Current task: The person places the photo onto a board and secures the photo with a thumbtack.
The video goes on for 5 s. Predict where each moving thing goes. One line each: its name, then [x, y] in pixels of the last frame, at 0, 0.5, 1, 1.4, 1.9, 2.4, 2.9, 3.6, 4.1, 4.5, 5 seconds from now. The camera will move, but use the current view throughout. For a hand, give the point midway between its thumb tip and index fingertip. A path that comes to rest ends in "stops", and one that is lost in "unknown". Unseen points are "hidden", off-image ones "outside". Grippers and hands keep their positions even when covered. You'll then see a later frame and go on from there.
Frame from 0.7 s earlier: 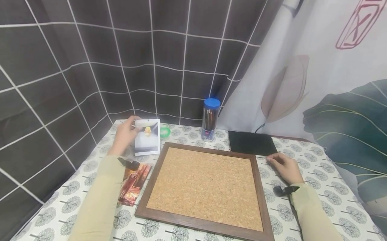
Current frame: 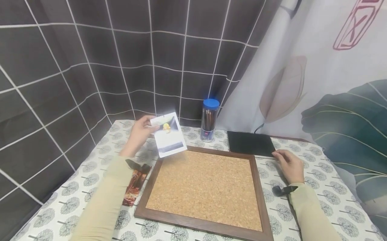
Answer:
white-bordered photo of a yellow duck: [169, 135] [179, 146] [182, 157] [183, 162] [184, 164] [184, 168] stops
small thumbtack: hidden hidden hidden hidden hidden hidden [268, 160] [253, 150] [196, 146] [186, 152] [187, 154]
left hand: [159, 123] [171, 132] [179, 142] [181, 148] [184, 150] [185, 155] stops
right hand: [278, 153] [277, 154] [272, 158] [272, 158] [273, 158] [273, 159] [272, 159] [257, 152] [199, 147] [188, 154] [190, 156]

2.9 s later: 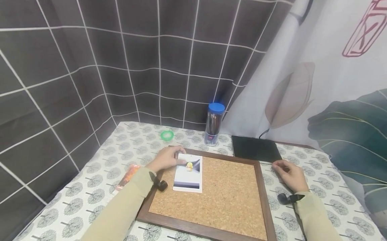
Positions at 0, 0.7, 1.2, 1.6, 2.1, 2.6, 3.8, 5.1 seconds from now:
small thumbtack: [273, 165] [258, 156] [200, 150] [190, 156] stops
right hand: [277, 165] [262, 157] [204, 151] [192, 158] stops

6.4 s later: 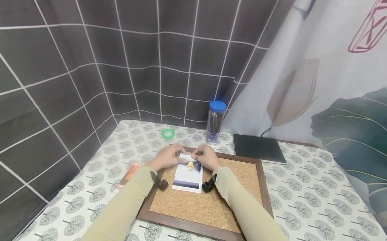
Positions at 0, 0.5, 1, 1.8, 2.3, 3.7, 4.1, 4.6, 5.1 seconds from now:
white-bordered photo of a yellow duck: [188, 173] [188, 173] [188, 174] [189, 174] [190, 174] [197, 177] stops
photo of a dog in autumn leaves: [128, 176] [128, 176] [128, 176] [128, 176] [128, 176] [128, 176] [128, 176] [135, 185] [137, 184]
left hand: [189, 158] [189, 158] [189, 159] [189, 159] [190, 159] [184, 152] [144, 160] [137, 170] [137, 171]
right hand: [195, 157] [196, 157] [196, 156] [196, 156] [196, 156] [197, 156] [198, 155] [197, 156] [216, 153]

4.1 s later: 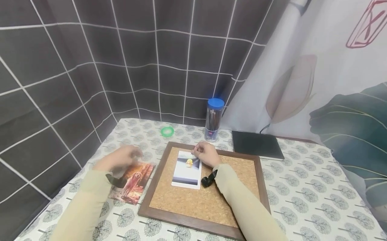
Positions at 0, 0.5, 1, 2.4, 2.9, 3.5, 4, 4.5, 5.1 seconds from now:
photo of a dog in autumn leaves: [132, 183] [133, 182] [135, 181] hidden [225, 173] [219, 175] [219, 174] [219, 175] [219, 177]
small thumbtack: hidden hidden hidden hidden hidden hidden [272, 164] [268, 162] [224, 151]
left hand: [143, 158] [137, 167] [136, 168] unknown
right hand: [196, 153] [196, 153] [215, 151] [277, 165] [277, 164] [276, 167] [276, 165] [271, 163] [228, 154]

